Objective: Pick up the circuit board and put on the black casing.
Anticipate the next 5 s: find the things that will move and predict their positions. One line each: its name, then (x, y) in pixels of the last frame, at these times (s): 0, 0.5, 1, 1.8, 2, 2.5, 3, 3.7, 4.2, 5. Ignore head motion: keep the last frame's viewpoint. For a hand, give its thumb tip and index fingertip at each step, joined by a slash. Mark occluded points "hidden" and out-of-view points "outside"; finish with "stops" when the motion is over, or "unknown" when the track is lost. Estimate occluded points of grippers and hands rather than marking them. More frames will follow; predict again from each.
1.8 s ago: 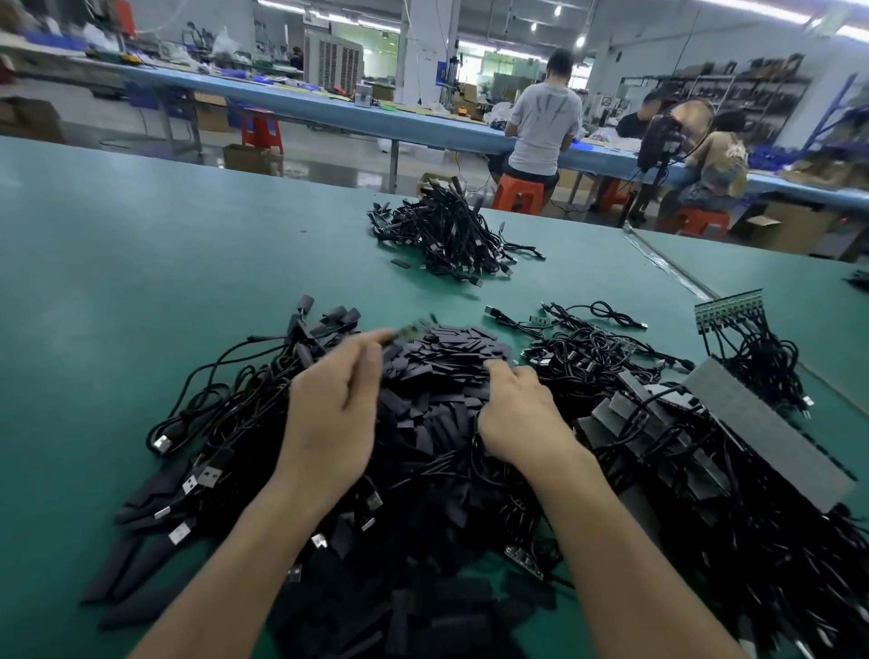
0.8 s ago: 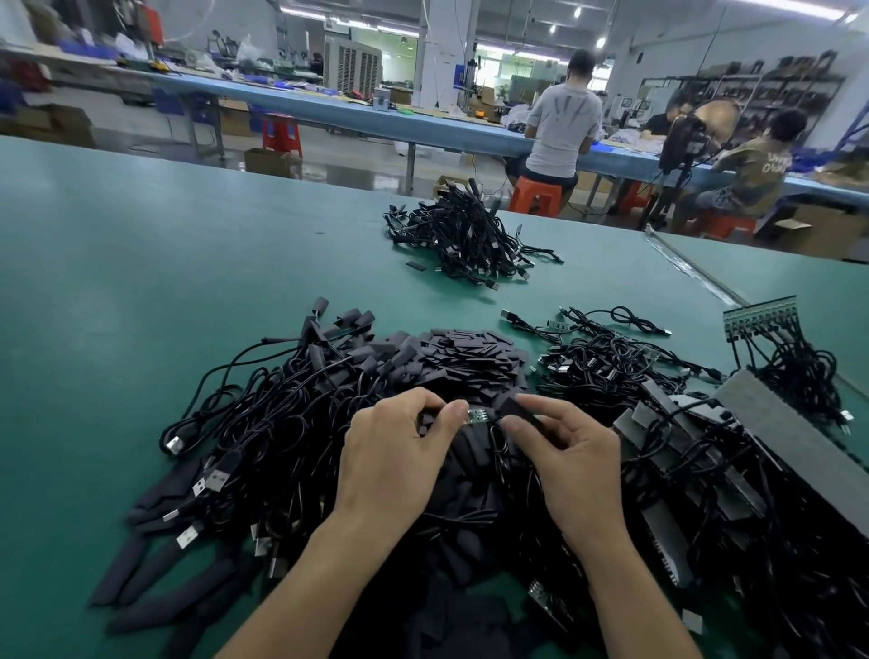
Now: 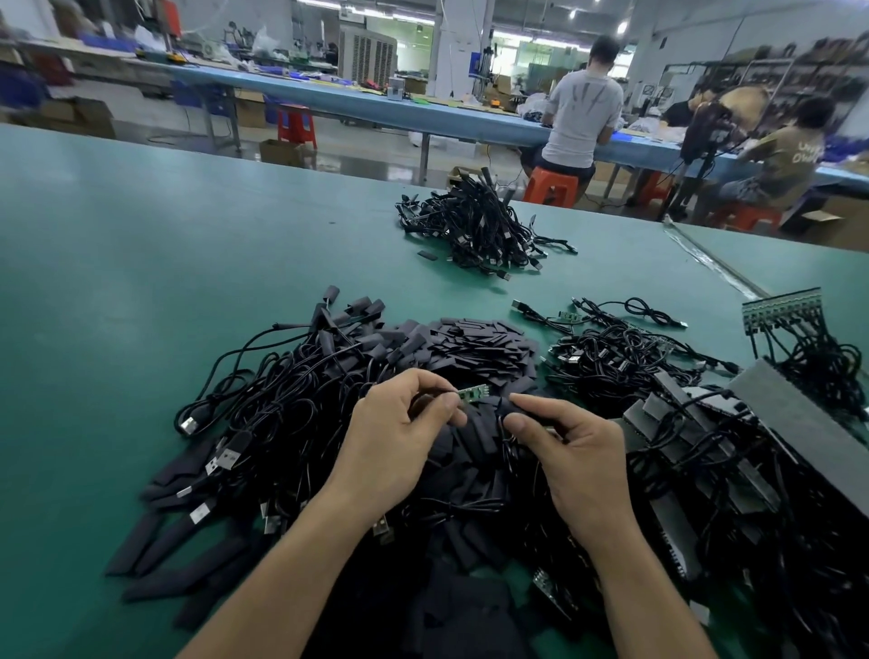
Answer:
small green circuit board with black cable: (474, 394) (476, 404) (467, 411) (461, 412) (462, 412) (466, 410) (461, 411) (453, 413) (455, 414) (462, 415)
black sleeve casing: (523, 413) (520, 417) (509, 424) (500, 426) (499, 423) (501, 424) (492, 425) stops
left hand: (452, 395)/(457, 401) (453, 391)/(466, 407) (446, 391)/(460, 409) (452, 378)/(469, 409) (453, 391)/(464, 404) (459, 398)/(464, 406) (455, 402)/(454, 395) (446, 396)/(439, 394) (448, 402)/(442, 398) (458, 407)/(450, 403)
right hand: (509, 421)/(511, 398) (505, 423)/(506, 403) (488, 436)/(491, 405) (477, 429)/(479, 396) (481, 427)/(485, 397) (479, 424)/(483, 395) (471, 429)/(480, 401) (476, 431)/(487, 397) (470, 430)/(477, 406) (464, 431)/(473, 405)

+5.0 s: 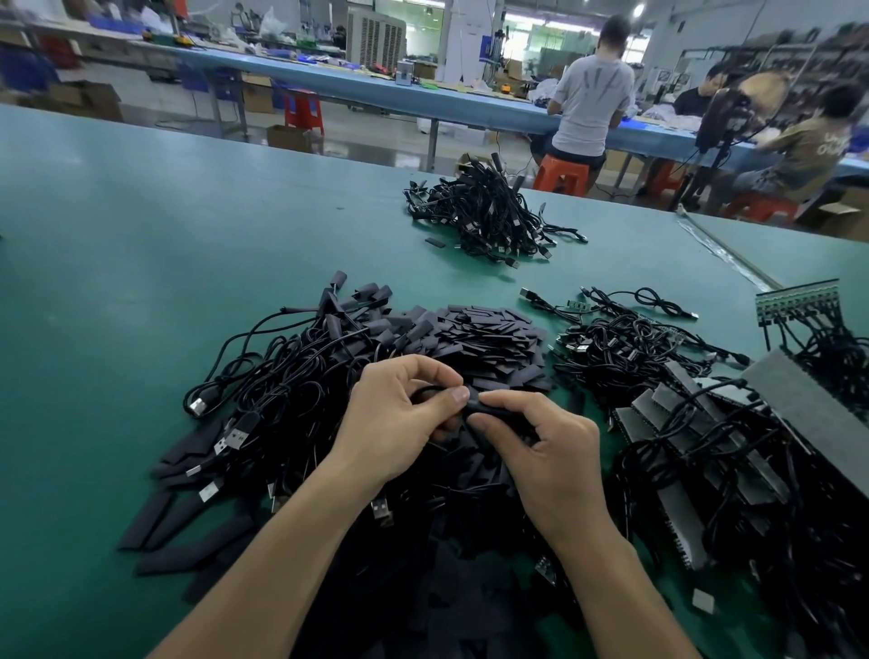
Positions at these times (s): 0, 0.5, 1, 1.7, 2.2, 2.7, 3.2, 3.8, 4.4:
black sleeve casing: (494, 412) (488, 389) (496, 395) hidden hidden hidden hidden hidden hidden
green circuit board panel with cables: hidden hidden hidden (607, 570) (587, 488) (528, 393) (504, 415) (514, 438) (600, 406)
small green circuit board with black cable: hidden hidden hidden hidden hidden (514, 365) (497, 389) (492, 397) (344, 276)
left hand: (465, 394)/(457, 389) (463, 389)/(449, 386) (478, 396)/(471, 394) (380, 343)/(378, 313) (587, 527)/(546, 437) (533, 416)/(511, 428) (491, 398)/(492, 396) (492, 406)/(496, 418) (350, 281)/(360, 290)
right hand: (471, 417)/(480, 391) (485, 401)/(503, 374) (513, 386)/(521, 381) (508, 499)/(529, 434) (545, 400)/(551, 373) (534, 380)/(532, 383) (502, 400)/(503, 402) (496, 407)/(491, 410) (591, 368)/(595, 368)

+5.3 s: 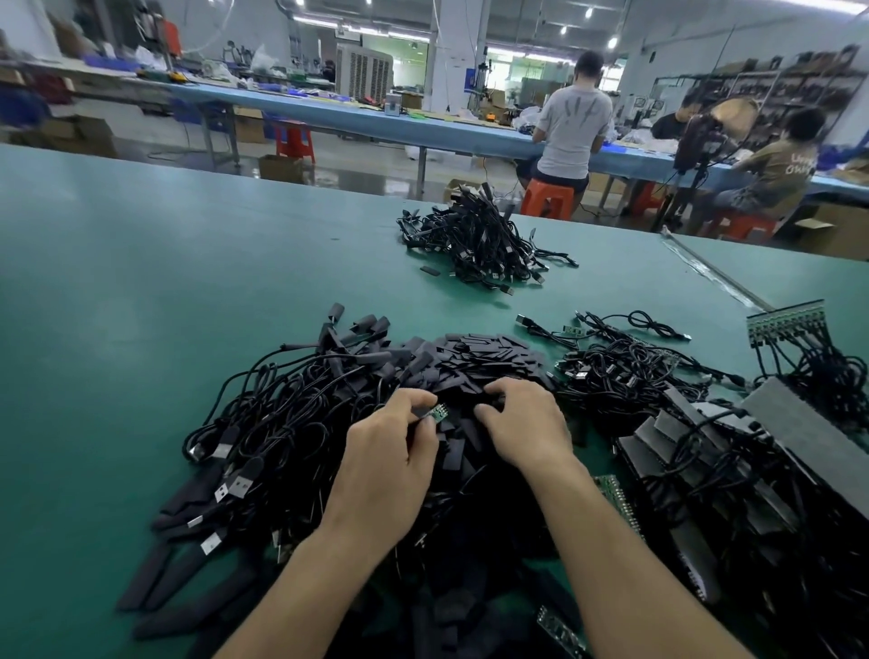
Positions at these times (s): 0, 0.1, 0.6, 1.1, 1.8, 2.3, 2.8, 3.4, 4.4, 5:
black sleeve casing: hidden hidden (532, 365) (517, 375) hidden hidden (503, 383) stops
black sleeve casing: hidden hidden hidden hidden hidden (510, 398) (463, 447) (467, 422) (467, 432) (498, 433)
left hand: (426, 415)/(437, 400) (428, 416)/(440, 406) (428, 419)/(442, 411) (429, 417)/(442, 408) (424, 420)/(443, 414) (424, 421)/(442, 411) (441, 428)/(442, 412) (442, 433)/(442, 414) (447, 428)/(446, 411) (435, 419)/(440, 401)
right hand: (474, 403)/(483, 382) (480, 407)/(482, 388) (509, 375)/(525, 348) (512, 368)/(523, 372) (493, 388)/(493, 354) (500, 386)/(500, 389) (444, 462)/(440, 437) (458, 409)/(451, 404) (464, 435)/(452, 424) (481, 449)/(483, 420)

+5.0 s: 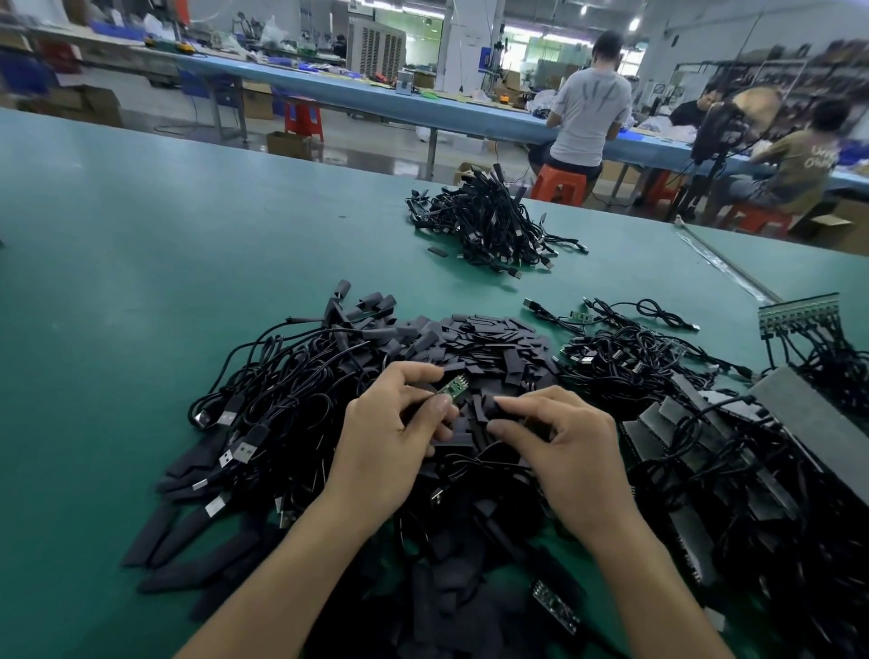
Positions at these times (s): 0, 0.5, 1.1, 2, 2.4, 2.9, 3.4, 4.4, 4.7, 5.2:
small green circuit board with black cable: (455, 389) (473, 411) (472, 413) (468, 421) (469, 419) (467, 420) (465, 420) (466, 424) (461, 431) (462, 424)
black sleeve casing: (505, 412) (510, 420) (508, 421) (508, 430) (509, 427) (508, 432) (500, 432) (497, 434) (490, 439) (497, 425)
left hand: (442, 396)/(448, 377) (450, 403)/(473, 402) (448, 403)/(472, 406) (461, 417)/(468, 410) (462, 409)/(464, 418) (458, 418)/(464, 405) (456, 420)/(450, 397) (457, 420)/(444, 409) (459, 429)/(447, 415) (455, 422)/(438, 409)
right hand: (487, 427)/(490, 398) (495, 437)/(493, 412) (497, 438)/(493, 408) (481, 441)/(479, 409) (491, 432)/(488, 406) (483, 431)/(490, 401) (476, 433)/(483, 404) (476, 432)/(480, 410) (466, 438)/(468, 416) (475, 442)/(493, 399)

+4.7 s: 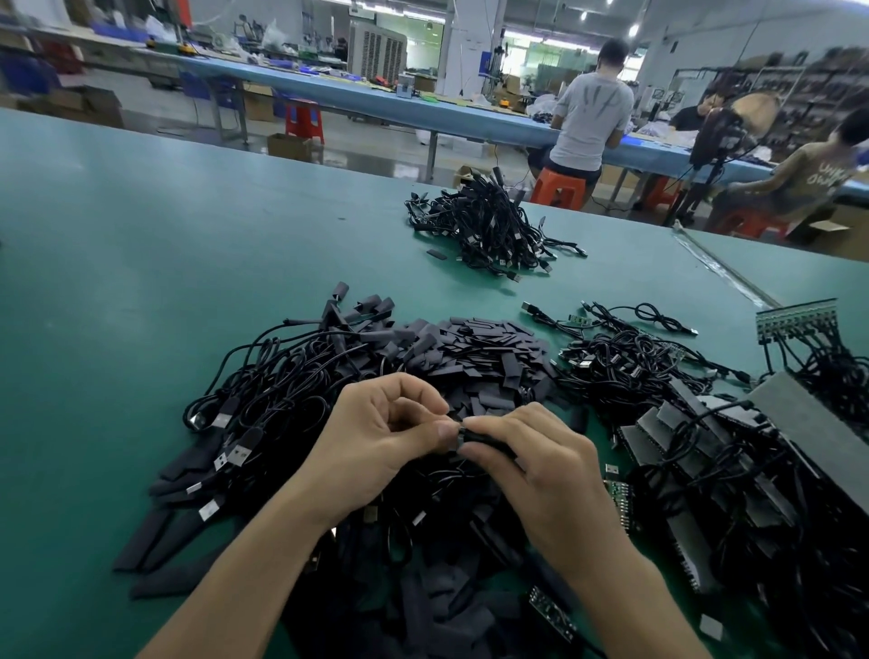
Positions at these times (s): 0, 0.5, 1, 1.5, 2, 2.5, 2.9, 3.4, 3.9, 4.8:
black sleeve casing: (489, 442) (496, 428) (499, 435) (497, 439) (498, 440) (498, 449) (481, 424) (485, 438) (489, 435) (503, 438)
left hand: (457, 431)/(445, 417) (454, 424)/(436, 411) (461, 430)/(447, 417) (457, 435)/(443, 420) (460, 441)/(437, 420) (465, 445)/(450, 428) (454, 428)/(420, 410) (459, 435)/(437, 412) (459, 430)/(442, 413) (459, 433)/(469, 436)
right hand: (464, 441)/(467, 419) (473, 444)/(491, 401) (460, 450)/(472, 417) (457, 447)/(465, 421) (467, 447)/(481, 424) (464, 454)/(474, 428) (496, 425)/(482, 417) (473, 459)/(472, 425) (472, 452)/(477, 420) (480, 450)/(484, 415)

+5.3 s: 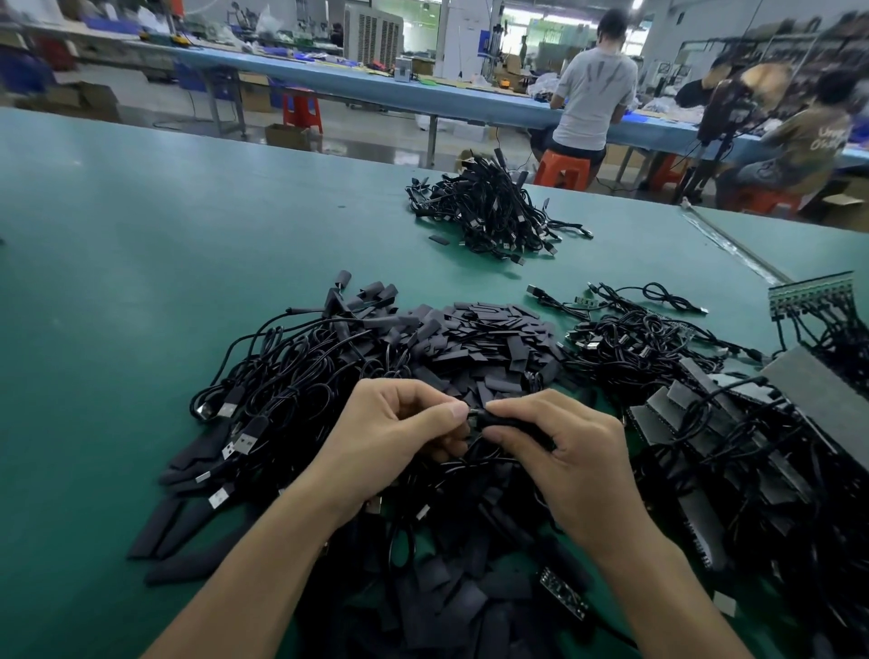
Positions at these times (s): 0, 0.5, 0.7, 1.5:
black sleeve casing: (509, 425) (500, 426) (504, 417) (491, 400)
right hand: (489, 430)/(489, 402) (483, 433)/(483, 402) (482, 429)/(493, 382) (502, 402)/(504, 385)

